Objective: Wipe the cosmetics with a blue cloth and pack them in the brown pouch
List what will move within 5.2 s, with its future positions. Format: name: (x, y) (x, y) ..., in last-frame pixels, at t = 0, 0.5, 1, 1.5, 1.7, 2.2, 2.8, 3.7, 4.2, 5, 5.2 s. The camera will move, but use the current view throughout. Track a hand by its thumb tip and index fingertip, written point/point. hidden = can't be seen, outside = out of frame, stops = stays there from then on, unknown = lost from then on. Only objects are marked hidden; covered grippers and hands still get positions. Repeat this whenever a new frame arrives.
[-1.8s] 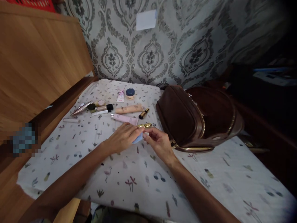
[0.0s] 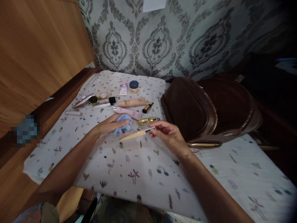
blue cloth: (122, 123) (130, 127) (132, 126) (124, 124) (124, 124) (123, 124) (124, 126) (124, 124) (140, 132) (125, 124) (125, 125)
slim beige tube with silver cap: (136, 134) (139, 133) (145, 127) (141, 126) (141, 126) (140, 126) (141, 129) (140, 126) (147, 128) (143, 124) (144, 125)
left hand: (132, 122)/(132, 124) (136, 120)/(139, 129) (138, 132)/(140, 123) (133, 129)/(134, 122) (133, 129)/(133, 122) (133, 129)/(133, 122) (133, 131)/(135, 123) (133, 127)/(133, 121) (138, 129)/(143, 120) (134, 126)/(128, 128) (134, 127)/(128, 129)
right hand: (151, 130)/(149, 127) (153, 125)/(154, 128) (158, 120)/(160, 127) (155, 125)/(154, 120) (155, 125)/(155, 113) (155, 124)/(153, 118) (160, 119)/(155, 128) (155, 122)/(155, 124) (150, 126)/(152, 127) (159, 122)/(158, 125) (164, 118)/(157, 129)

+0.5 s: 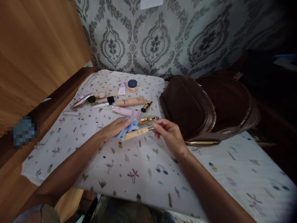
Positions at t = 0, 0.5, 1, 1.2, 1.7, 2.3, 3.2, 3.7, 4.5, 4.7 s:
blue cloth: (129, 126) (131, 126) (122, 124) (123, 124) (122, 124) (123, 126) (122, 124) (138, 132) (123, 124) (123, 125)
slim beige tube with silver cap: (137, 133) (144, 126) (140, 126) (139, 125) (139, 126) (139, 129) (139, 125) (146, 127) (142, 124) (143, 125)
left hand: (134, 120)/(137, 128) (136, 131)/(138, 122) (131, 128)/(132, 122) (131, 129)/(132, 122) (131, 129)/(132, 122) (131, 130)/(133, 123) (131, 127)/(132, 120) (136, 129)/(142, 120) (132, 126)/(127, 128) (133, 126)/(127, 129)
right hand: (151, 124)/(153, 128) (156, 120)/(159, 127) (153, 124)/(152, 120) (153, 124)/(153, 112) (154, 123)/(152, 117) (158, 118)/(154, 127) (153, 122)/(153, 123) (149, 125)/(150, 126) (157, 121)/(156, 124) (162, 118)/(156, 128)

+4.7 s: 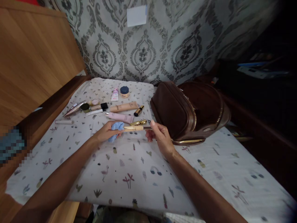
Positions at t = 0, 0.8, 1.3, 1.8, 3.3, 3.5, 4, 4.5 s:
blue cloth: (116, 129) (116, 128) (121, 131) (124, 139) (187, 127) (186, 130) stops
slim beige tube with silver cap: (135, 128) (133, 128) (143, 132) (143, 157) outside outside (203, 89) (185, 94)
left hand: (126, 131)/(120, 133) (126, 130)/(119, 133) (129, 129)/(125, 133) (134, 130)/(131, 138) (183, 128)/(202, 119) (178, 128)/(200, 121) stops
right hand: (151, 121)/(147, 131) (148, 123)/(151, 129) (144, 128)/(141, 131) (134, 148)/(137, 153) outside outside (206, 84)/(208, 78) (184, 94)/(184, 89)

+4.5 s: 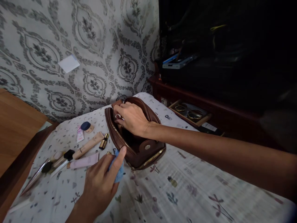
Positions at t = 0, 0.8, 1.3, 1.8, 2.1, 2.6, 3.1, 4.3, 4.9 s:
blue cloth: (118, 167) (120, 165) (121, 174) (96, 176) (85, 161) (84, 167) (96, 173) hidden (43, 185)
metallic rose-silver tube: (35, 177) (35, 177) (35, 177) (35, 177) (35, 177) (35, 177) (35, 177) (28, 180) (53, 177)
gold lipstick tube: (103, 160) (103, 160) (103, 160) (103, 160) (103, 160) (100, 167) (102, 171) (99, 169) (98, 170)
left hand: (116, 166)/(125, 148) (111, 168)/(127, 146) (116, 173)/(124, 153) (92, 179)/(97, 164) (81, 166)/(85, 152) (83, 166)/(86, 162) (98, 172)/(97, 167) (36, 180)/(31, 179) (48, 172)/(53, 169)
right hand: (117, 119)/(116, 114) (131, 106)/(127, 111) unknown

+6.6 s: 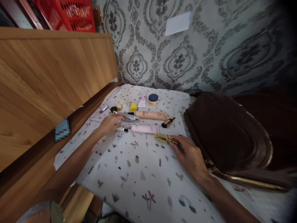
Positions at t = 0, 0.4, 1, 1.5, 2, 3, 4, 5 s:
blue cloth: hidden (120, 136) (157, 148) (145, 150) (138, 145) (145, 144) (141, 147) (138, 146)
white cosmetic pen with black cap: (122, 129) (125, 134) (141, 141) (158, 148) (159, 141) (159, 145) (157, 144) (156, 141)
left hand: (121, 122)/(124, 120) (127, 138)/(128, 134) (162, 153)/(160, 140) (153, 154)/(146, 148) (145, 143)/(138, 141) (144, 143)/(146, 141) (151, 148)/(143, 146) (147, 146)/(142, 146)
right hand: (171, 142)/(168, 138) (167, 147)/(162, 142) (158, 152)/(158, 154) (167, 147)/(166, 147) (174, 140)/(174, 143) (171, 144)/(171, 147) (172, 147)/(172, 144) (171, 144)/(171, 135)

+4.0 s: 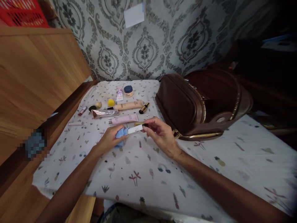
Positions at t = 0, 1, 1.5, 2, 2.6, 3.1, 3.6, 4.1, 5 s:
blue cloth: (121, 136) (119, 136) (120, 136) (121, 137) (120, 137) (120, 137) (117, 135) (137, 136) (153, 145)
white cosmetic pen with black cap: (135, 129) (134, 127) (135, 130) (136, 131) (136, 131) (135, 132) (136, 129) (142, 131) (182, 142)
left hand: (129, 133)/(124, 134) (126, 133)/(123, 134) (127, 135)/(123, 136) (127, 135)/(123, 136) (127, 135)/(123, 137) (128, 135)/(124, 137) (124, 130)/(117, 134) (141, 139)/(136, 135) (163, 144)/(155, 148)
right hand: (143, 127)/(144, 124) (144, 125)/(144, 118) (144, 124)/(144, 123) (146, 121)/(149, 133) (147, 121)/(149, 132) (143, 124)/(150, 135) (147, 119)/(152, 132) (143, 124)/(150, 136) (212, 128)/(221, 150)

